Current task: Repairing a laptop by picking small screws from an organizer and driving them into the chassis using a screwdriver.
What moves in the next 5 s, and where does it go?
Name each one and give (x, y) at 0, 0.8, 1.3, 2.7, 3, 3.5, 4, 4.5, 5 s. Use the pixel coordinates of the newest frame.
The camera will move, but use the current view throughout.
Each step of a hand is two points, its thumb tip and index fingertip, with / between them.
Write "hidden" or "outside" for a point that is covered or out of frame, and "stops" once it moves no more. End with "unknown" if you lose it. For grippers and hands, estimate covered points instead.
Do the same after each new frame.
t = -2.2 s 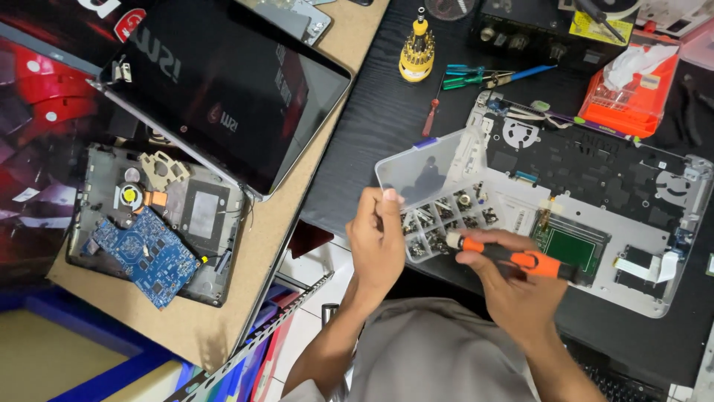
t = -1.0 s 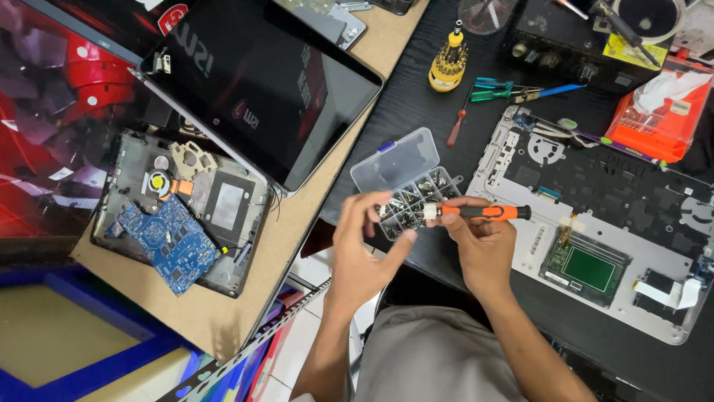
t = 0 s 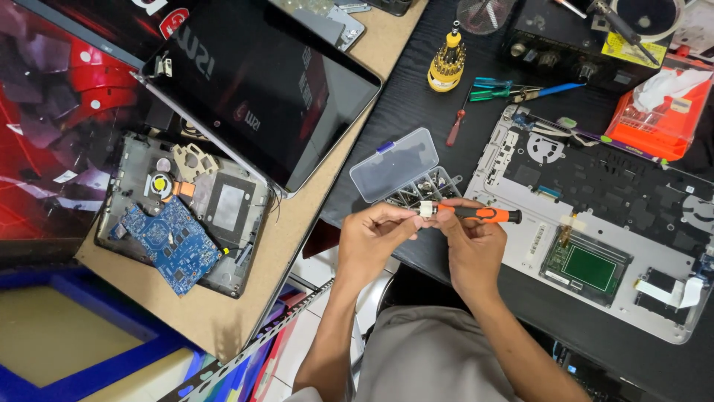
orange and black screwdriver: (469, 212) (500, 212) (542, 232) (616, 261) (603, 254) (586, 250) (606, 259) (644, 285) (701, 312)
left hand: (422, 225)/(418, 213) (416, 221)/(423, 221) (412, 228)/(422, 215) (544, 248)/(549, 242) (504, 238)/(511, 235) (421, 224)/(418, 225) (417, 230)/(408, 225) (584, 288)/(588, 268) (613, 273)/(618, 275)
right hand: (445, 209)/(449, 202) (472, 208)/(475, 201) (498, 225)/(511, 218) (586, 254)/(579, 243) (576, 248)/(567, 237) (562, 244)/(554, 236) (583, 254)/(573, 243) (626, 283)/(601, 268) (678, 311)/(652, 291)

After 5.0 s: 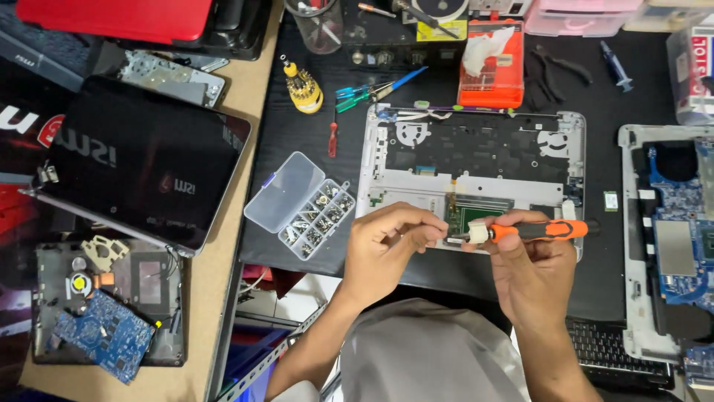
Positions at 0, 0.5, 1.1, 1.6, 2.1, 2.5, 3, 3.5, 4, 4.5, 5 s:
orange and black screwdriver: (532, 231) (568, 252) (568, 272) (590, 187) (563, 182) (547, 188) (549, 176) (539, 186) (528, 188) (523, 191) (519, 193)
left hand: (440, 225)/(443, 226) (466, 220)/(472, 218) (479, 220)/(486, 216) (490, 230)/(509, 208) (507, 230)/(510, 197) (488, 232)/(508, 202) (563, 185)/(557, 166) (531, 182)/(540, 187) (493, 235)/(510, 203) (505, 244)/(512, 200) (510, 245)/(511, 201)
right hand: (511, 237)/(501, 226) (519, 242)/(534, 227) (512, 250)/(535, 239) (545, 191)/(551, 200) (528, 191)/(533, 191) (523, 198)/(523, 195) (526, 195)/(537, 189) (544, 198)/(539, 175) (528, 182)/(549, 185) (515, 190)/(540, 196) (555, 195)/(543, 211)

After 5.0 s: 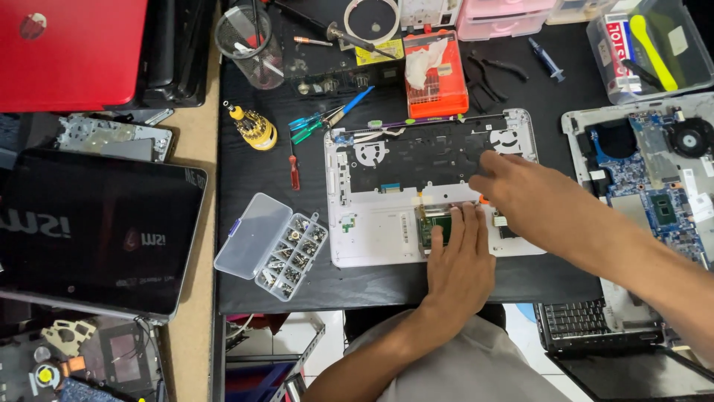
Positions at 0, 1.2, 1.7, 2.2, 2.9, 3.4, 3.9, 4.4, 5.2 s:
orange and black screwdriver: (485, 199) (484, 197) (483, 197) (488, 197) (490, 195) (489, 196) (487, 196) (484, 195) (533, 183)
right hand: (518, 197)/(510, 213) (509, 192)/(503, 203) (481, 180)/(511, 202) (480, 192)/(526, 202) (490, 172)/(520, 192) (489, 175)/(527, 201) (482, 185)/(523, 198) (516, 189)/(519, 201) (528, 191)/(534, 176)

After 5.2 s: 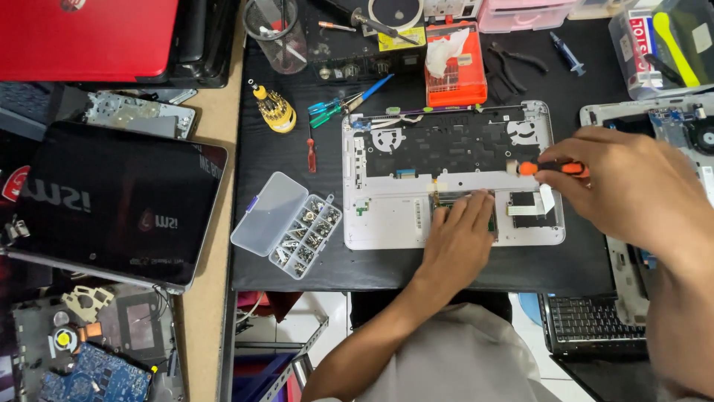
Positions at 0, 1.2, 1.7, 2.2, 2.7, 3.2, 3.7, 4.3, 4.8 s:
orange and black screwdriver: (549, 169) (531, 209) (539, 208) (508, 187) (506, 184) (506, 182) (507, 188) (510, 186) (555, 198)
left hand: (488, 230)/(490, 196) (488, 231)/(492, 197) (491, 236)/(493, 194) (492, 237)/(492, 197) (491, 236)/(490, 197) (490, 235)/(489, 196) (492, 234)/(493, 196) (494, 236)/(494, 198) (476, 213)/(487, 198)
right hand: (544, 176)/(550, 162) (524, 212)/(528, 201) (534, 210)/(534, 201) (510, 178)/(546, 207) (505, 183)/(526, 189) (484, 197)/(500, 168) (534, 192)/(499, 185) (515, 182)/(511, 178) (542, 199)/(549, 192)

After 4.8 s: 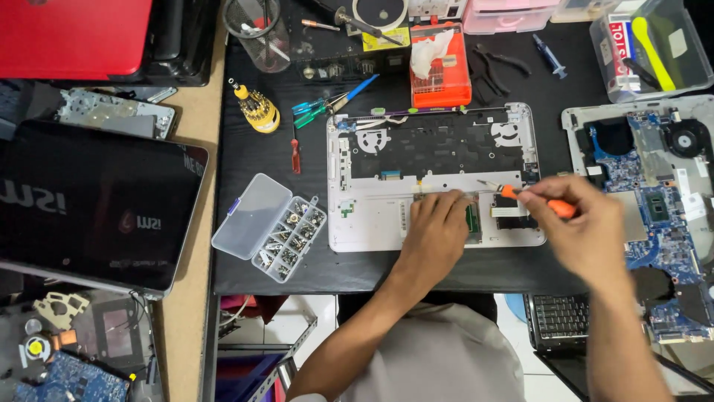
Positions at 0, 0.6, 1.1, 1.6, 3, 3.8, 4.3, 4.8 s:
orange and black screwdriver: (535, 200) (516, 210) (518, 209) (514, 211) (529, 198) (523, 192) (495, 186) (504, 184)
left hand: (459, 215)/(470, 200) (460, 220)/(467, 205) (460, 219)/(466, 202) (461, 219)/(467, 204) (477, 224)/(472, 196) stops
right hand: (523, 200)/(530, 194) (516, 202)/(518, 204) (519, 204)/(521, 205) (512, 208)/(509, 219) (519, 202)/(517, 192) (510, 195)/(516, 189) (550, 173)/(514, 182) (491, 191)/(489, 169)

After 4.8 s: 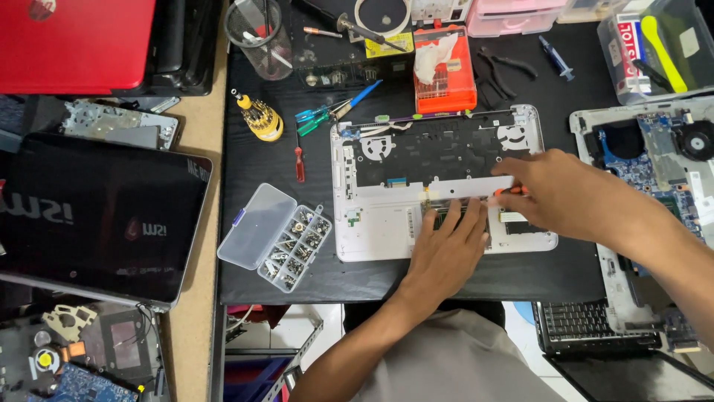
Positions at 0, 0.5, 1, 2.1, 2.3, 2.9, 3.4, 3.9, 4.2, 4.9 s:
orange and black screwdriver: (511, 192) (531, 192) (578, 188) (552, 213) (552, 216) (484, 249) (471, 260) (484, 276) (486, 273) (520, 284)
left hand: (486, 234)/(484, 203) (489, 235)/(486, 203) (446, 205)/(475, 204) (487, 211)/(483, 183) (462, 188)/(465, 193) (284, 281)/(272, 282) (390, 297)/(375, 281) (448, 281)/(442, 276) (438, 262)/(459, 265) (445, 244)/(458, 247)
right hand: (498, 200)/(496, 176) (524, 204)/(520, 195) (558, 193)/(566, 182) (559, 212)/(559, 205) (559, 217)/(559, 210) (493, 248)/(490, 243) (487, 254)/(478, 256) (499, 261)/(493, 274) (503, 261)/(495, 275) (541, 278)/(531, 283)

